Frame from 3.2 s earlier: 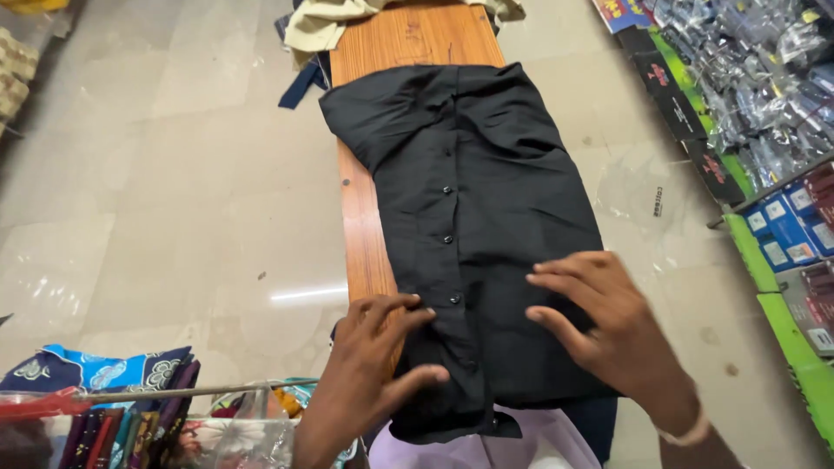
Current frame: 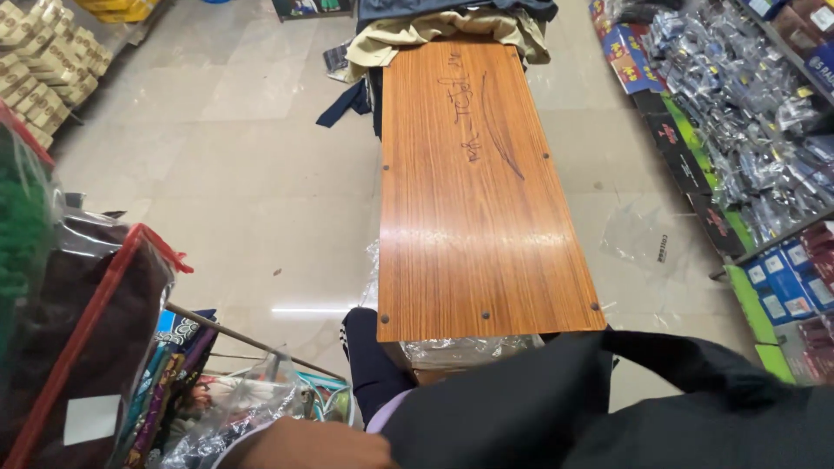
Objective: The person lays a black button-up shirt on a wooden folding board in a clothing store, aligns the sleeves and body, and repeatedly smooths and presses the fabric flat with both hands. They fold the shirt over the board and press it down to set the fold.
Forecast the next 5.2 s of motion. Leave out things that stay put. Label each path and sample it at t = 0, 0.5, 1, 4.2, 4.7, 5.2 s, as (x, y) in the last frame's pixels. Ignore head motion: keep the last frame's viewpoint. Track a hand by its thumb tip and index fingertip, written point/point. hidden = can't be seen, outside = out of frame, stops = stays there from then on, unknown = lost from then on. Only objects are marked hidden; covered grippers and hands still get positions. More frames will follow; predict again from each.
black button-up shirt: (599, 423) (549, 365) (427, 108) (650, 400) (534, 315) (457, 204)
left hand: outside (265, 328)/(291, 313) (326, 135)/(306, 113) (495, 395)/(509, 361) (286, 230)/(289, 230) (304, 44)/(297, 50)

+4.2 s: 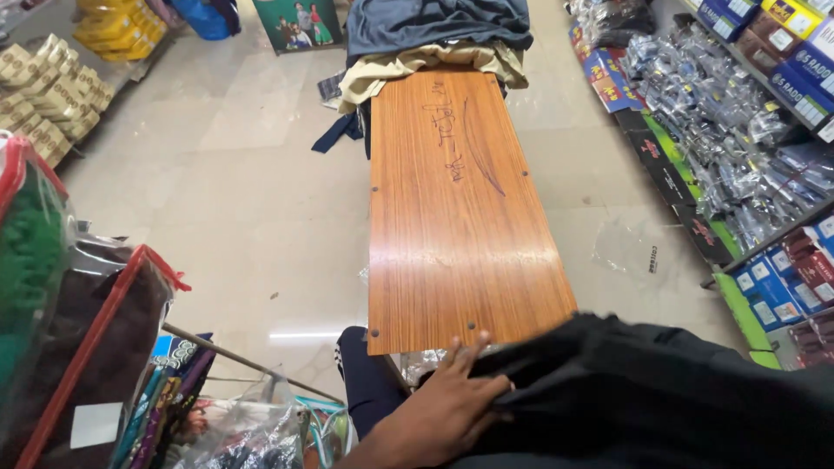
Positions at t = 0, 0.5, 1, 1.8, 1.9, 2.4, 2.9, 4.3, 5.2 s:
black button-up shirt: (639, 404) (520, 320) (447, 216) (464, 217) (466, 215) (457, 219) (473, 209) (461, 194) (438, 207)
left hand: (488, 404)/(501, 369) (281, 244)/(285, 245) (299, 71)/(293, 77) (437, 177)/(418, 142) (442, 206)/(429, 163) (430, 239)/(429, 197) (558, 126)/(521, 119) unknown

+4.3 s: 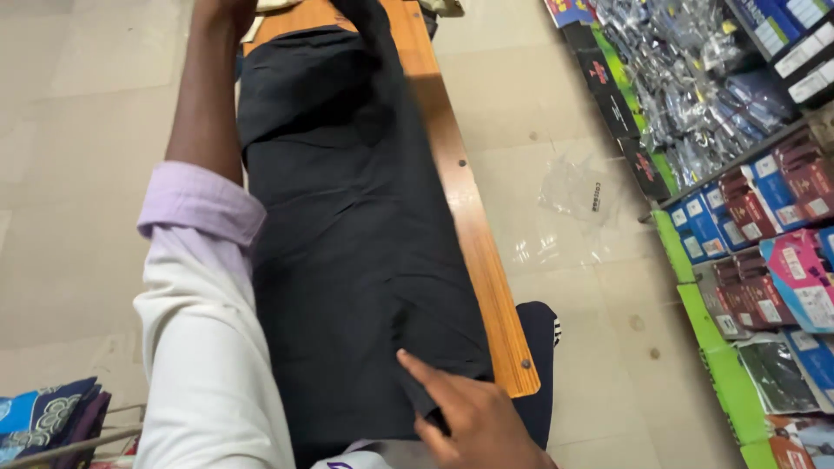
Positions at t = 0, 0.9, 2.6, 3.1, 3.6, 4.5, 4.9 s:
black button-up shirt: (358, 221) (337, 230) (354, 202) (349, 221) (366, 216) (367, 211) (329, 222)
right hand: (422, 419)/(406, 351) (360, 426)/(370, 373) (387, 380)/(378, 316) (390, 390)/(376, 325) (388, 379)/(375, 317) (387, 368)/(375, 307) (387, 363)/(375, 305)

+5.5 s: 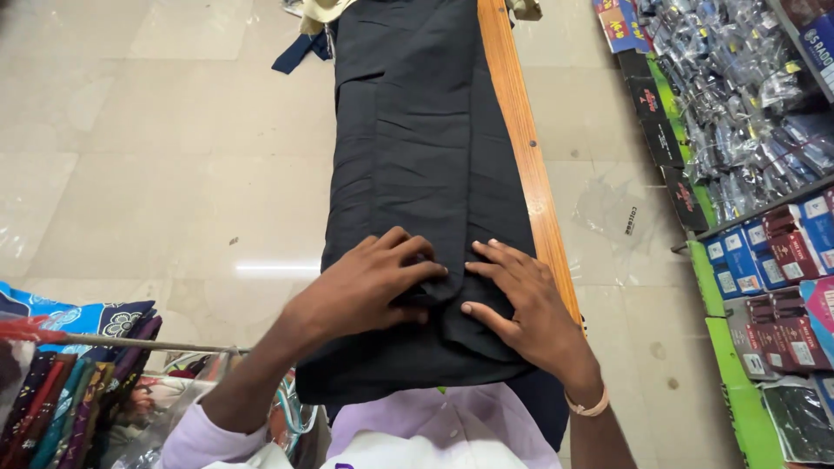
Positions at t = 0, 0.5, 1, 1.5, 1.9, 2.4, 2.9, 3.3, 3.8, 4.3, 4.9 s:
black button-up shirt: (427, 176) (429, 182) (423, 181) (425, 176) (427, 178) (428, 180) (437, 192) (438, 186) (441, 173) stops
left hand: (420, 322)/(443, 269) (490, 383)/(507, 292) (459, 331)/(470, 303) (471, 354)/(498, 305) (481, 357)/(496, 326) (461, 380)/(497, 324) (516, 387)/(531, 312) (521, 376)/(533, 295) (514, 369)/(532, 299) (522, 368)/(529, 301) (517, 325)/(528, 311)
right hand: (467, 309)/(469, 266) (533, 282)/(533, 228) (519, 211)/(513, 200) outside/(480, 5) outside (403, 78)/(418, 31) (423, 74)/(433, 29) (433, 34)/outside (437, 146)/(438, 82) (437, 111)/(442, 60) (436, 51)/(455, 2)

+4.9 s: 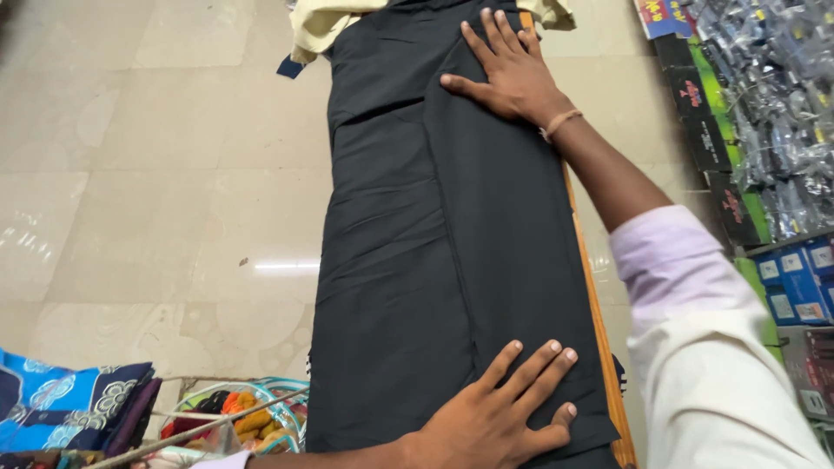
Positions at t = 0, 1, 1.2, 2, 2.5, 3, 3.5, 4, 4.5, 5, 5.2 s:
left hand: (548, 437)/(561, 416) outside/(571, 413) outside/(617, 462) outside/(644, 461) outside/(653, 468) (601, 452)/(633, 442) (596, 465)/(614, 455) outside outside/(651, 467) (599, 463)/(643, 456) (603, 446)/(619, 437)
right hand: (448, 88)/(468, 25) (490, 281)/(484, 211) (485, 233)/(488, 169) (484, 194)/(491, 135) (474, 125)/(493, 73) (468, 75)/(492, 27) (477, 95)/(490, 33) (448, 242)/(444, 177) (433, 139)/(434, 80) (428, 95)/(443, 33) (430, 73)/(451, 13)

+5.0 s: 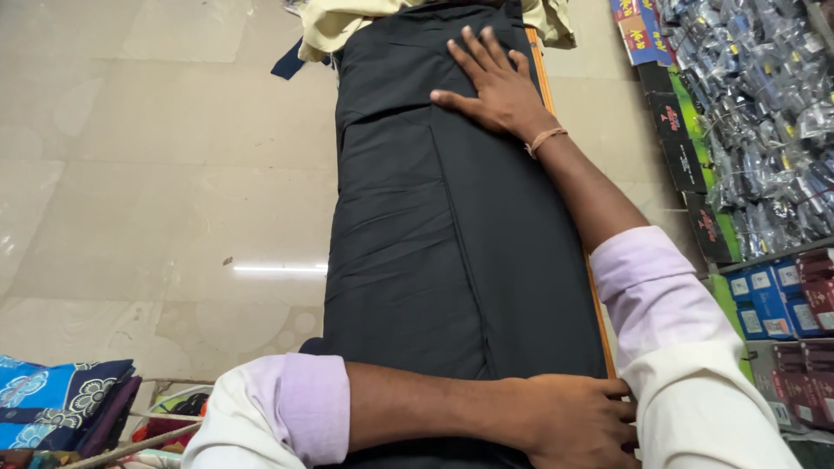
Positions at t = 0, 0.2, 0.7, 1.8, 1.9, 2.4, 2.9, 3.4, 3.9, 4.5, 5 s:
left hand: outside/(635, 462) (596, 453)/(612, 444) (595, 437)/(613, 432) outside outside outside outside outside stops
right hand: (437, 102)/(453, 42) (440, 80)/(461, 24) (472, 32)/outside (477, 247)/(470, 211) (478, 244)/(472, 208) (482, 234)/(474, 203) stops

